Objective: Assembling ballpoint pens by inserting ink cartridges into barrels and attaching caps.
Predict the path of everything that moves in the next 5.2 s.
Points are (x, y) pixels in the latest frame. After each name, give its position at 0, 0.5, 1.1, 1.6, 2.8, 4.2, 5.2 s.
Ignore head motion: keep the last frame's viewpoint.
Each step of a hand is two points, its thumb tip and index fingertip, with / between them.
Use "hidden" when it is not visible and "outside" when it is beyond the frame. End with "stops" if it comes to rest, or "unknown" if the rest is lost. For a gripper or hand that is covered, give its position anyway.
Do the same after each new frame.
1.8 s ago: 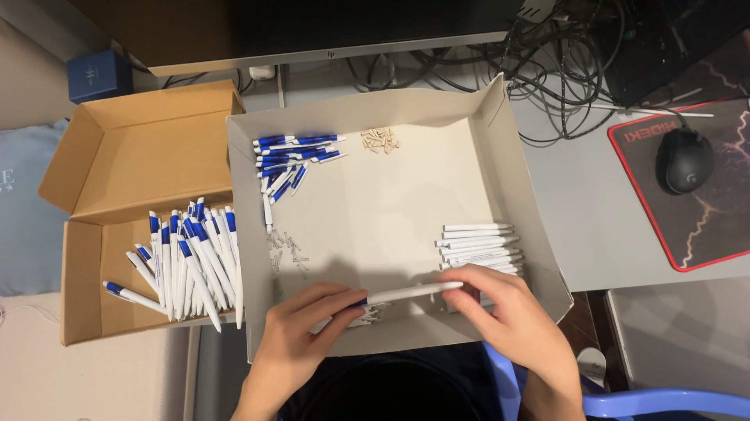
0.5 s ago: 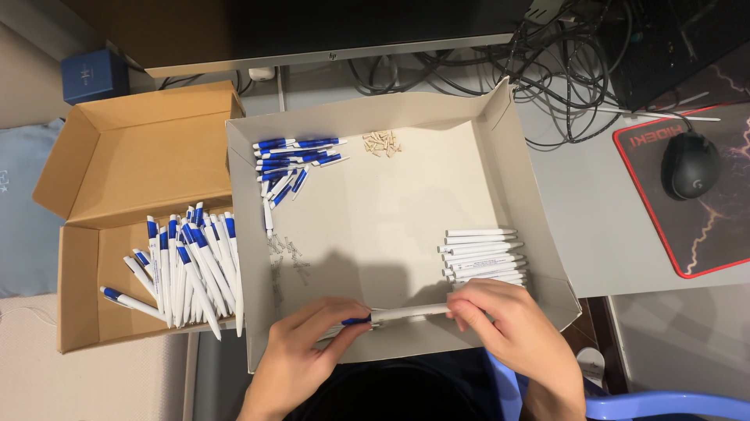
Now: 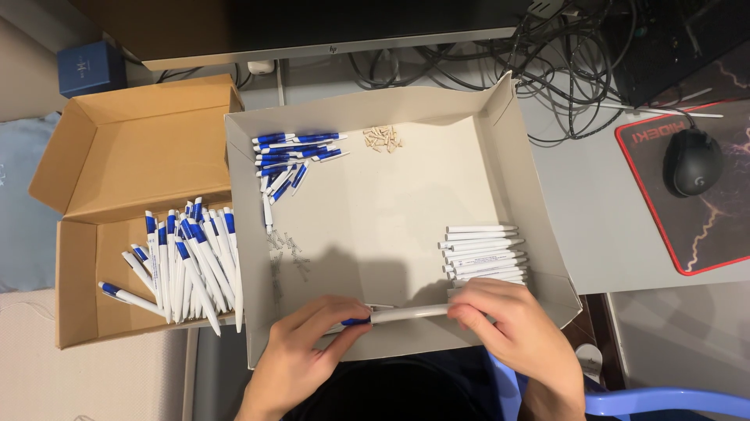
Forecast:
assembled white and blue pen: (404, 313) (405, 315) (402, 312) (406, 318) (178, 303) hidden hidden
left hand: (365, 329)/(366, 316) (367, 333)/(368, 320) (364, 330)/(365, 313) (366, 335)/(369, 322) (156, 311)/(134, 306) (356, 157)/(344, 154) (316, 217)/(337, 224)
right hand: (458, 304)/(461, 323) (457, 306)/(455, 315) (441, 322)/(436, 303) (451, 313)/(444, 310) (445, 325)/(432, 308) (445, 326)/(439, 305) (447, 331)/(438, 308)

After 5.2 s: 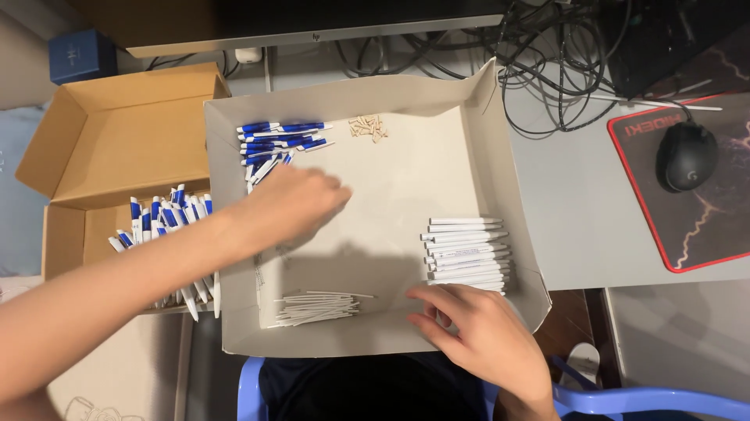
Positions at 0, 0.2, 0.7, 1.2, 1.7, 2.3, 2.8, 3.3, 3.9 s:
left hand: (295, 205)/(316, 212) (317, 249)/(311, 259) (306, 273)/(309, 289) (292, 273)/(312, 282) (377, 278)/(373, 282) (368, 238)/(358, 259) (398, 292)/(384, 290) (423, 287)/(406, 288) (436, 311)/(404, 301)
right hand: (418, 320)/(411, 297) (416, 318)/(411, 297) (414, 320)/(409, 299) (415, 320)/(408, 299) (417, 313)/(408, 271) (438, 288)/(423, 271) (462, 273)/(448, 267) stops

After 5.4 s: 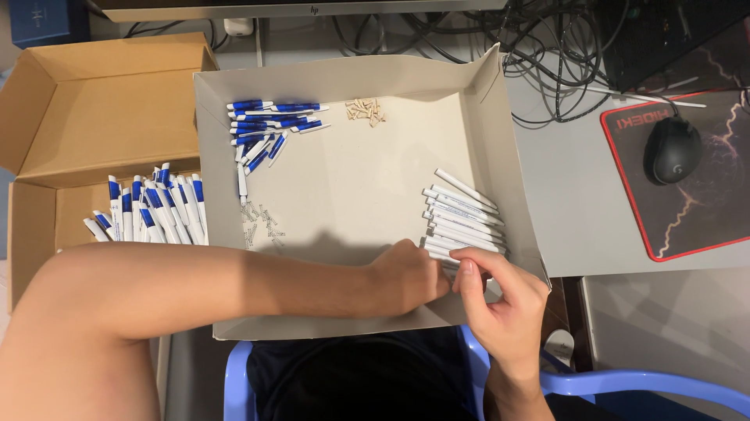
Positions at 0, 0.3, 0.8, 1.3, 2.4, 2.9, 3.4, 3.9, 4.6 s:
thin white ink cartridge: hidden hidden (447, 268) (457, 248) (404, 190) (399, 199) (395, 207) (396, 209) (389, 232)
left hand: (407, 277)/(416, 291) (401, 273)/(406, 286) (393, 291)/(397, 286) (337, 220)/(325, 223) (271, 273)/(272, 277) (276, 232)/(294, 234) (290, 230)/(288, 227) (287, 271)/(283, 266) (286, 283)/(276, 285)
right hand: (470, 259)/(457, 259) (470, 260)/(456, 260) (438, 272)/(431, 247) (426, 250)/(419, 257) (417, 188)/(401, 192) (406, 200)/(399, 203) (403, 206)/(396, 210) (404, 210)/(397, 213) (400, 228)/(402, 232)

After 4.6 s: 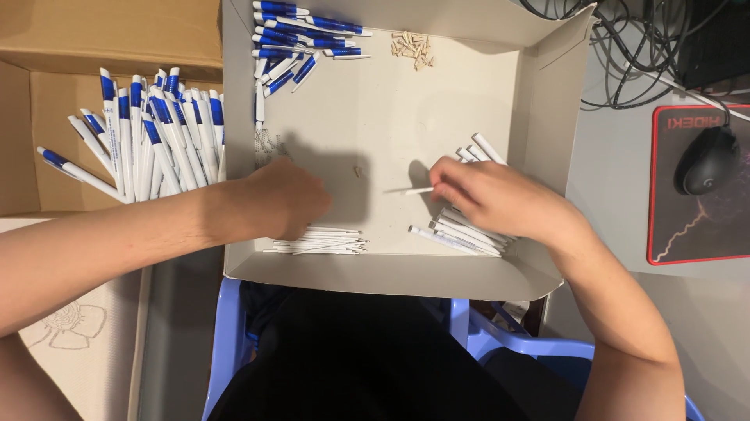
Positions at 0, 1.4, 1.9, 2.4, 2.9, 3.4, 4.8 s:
thin white ink cartridge: (427, 189) (433, 181) (535, 97) (535, 108) (531, 130) (427, 168) hidden
white pen barrel: (490, 151) (490, 151) (490, 151) (474, 137) (452, 119) (349, 167) (335, 150)
small metal spring: hidden (416, 177) (534, 76) (526, 89) (507, 113) (400, 170) hidden
left hand: (299, 219)/(287, 219) (407, 166)/(403, 173) (470, 88)/(473, 79) (497, 133)/(484, 142) (463, 133)/(474, 126) (370, 180)/(379, 168) (325, 164)/(329, 154)
right hand: (441, 189)/(440, 193) (443, 183)/(445, 182) (534, 109)/(529, 106) (544, 114)/(540, 109) (523, 127)/(532, 127) (433, 165)/(432, 169) (352, 175)/(353, 165)

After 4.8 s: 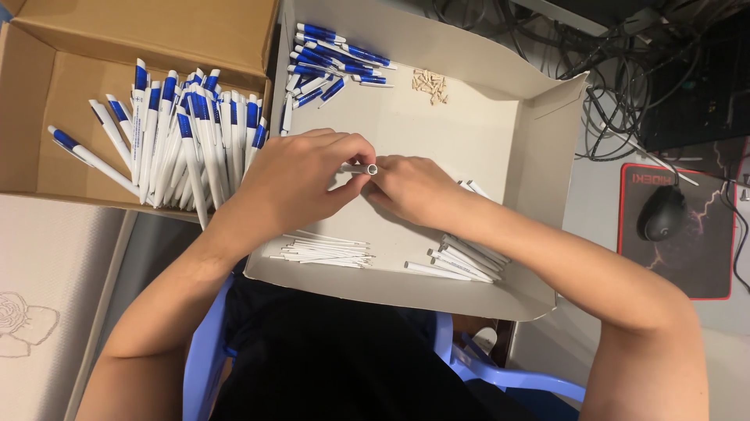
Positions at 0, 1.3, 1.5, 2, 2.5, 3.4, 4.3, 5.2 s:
white pen barrel: (355, 170) (352, 175) (352, 175) (342, 183) (340, 182) (390, 216) (417, 228) (409, 225)
blue pen cap with white clip: (370, 80) (370, 80) (370, 80) (369, 78) (397, 106) (475, 216) (442, 227) (437, 228)
small beige plunger piece: hidden (372, 168) (372, 169) (365, 177) (365, 175) (442, 220) hidden hidden
left hand: (359, 180)/(364, 171) (352, 183)/(359, 179) (350, 184)/(358, 179) (354, 187)/(347, 180) (351, 187)/(349, 181) (412, 218)/(422, 209) (428, 235)/(429, 222) (411, 230)/(418, 216)
right hand: (371, 194)/(371, 185) (382, 170)/(365, 167) (380, 173)/(367, 151) (384, 94)/(385, 75) (401, 111)/(404, 108) (469, 225)/(460, 206) (453, 230)/(442, 241) (455, 221)/(434, 229)

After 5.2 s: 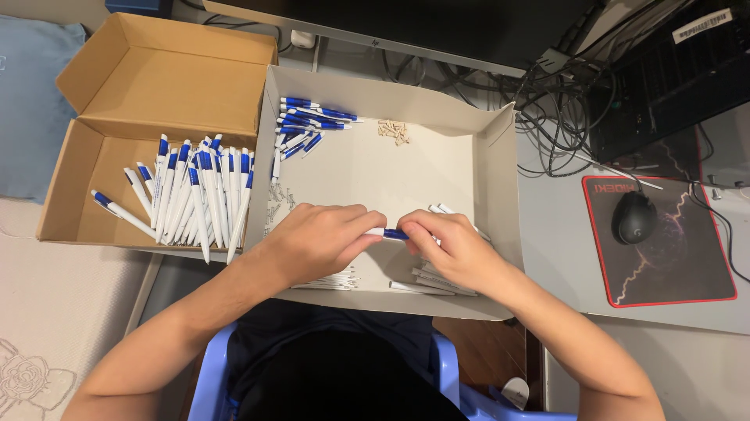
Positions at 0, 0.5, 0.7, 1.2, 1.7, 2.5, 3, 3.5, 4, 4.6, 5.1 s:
blue pen cap with white clip: (397, 234) (396, 233) (397, 235) (397, 233) (396, 234) (399, 234) (396, 237) (399, 233) (401, 238) (399, 233) (413, 230)
right hand: (408, 225)/(395, 235) (400, 233)/(406, 253) (398, 238)/(390, 227) (402, 235)/(391, 228) (398, 244)/(392, 233) (399, 242)/(394, 233) (403, 234)/(410, 251) (403, 237)/(392, 227) (399, 244)/(394, 230) (407, 230)/(408, 253) (412, 231)/(408, 242)

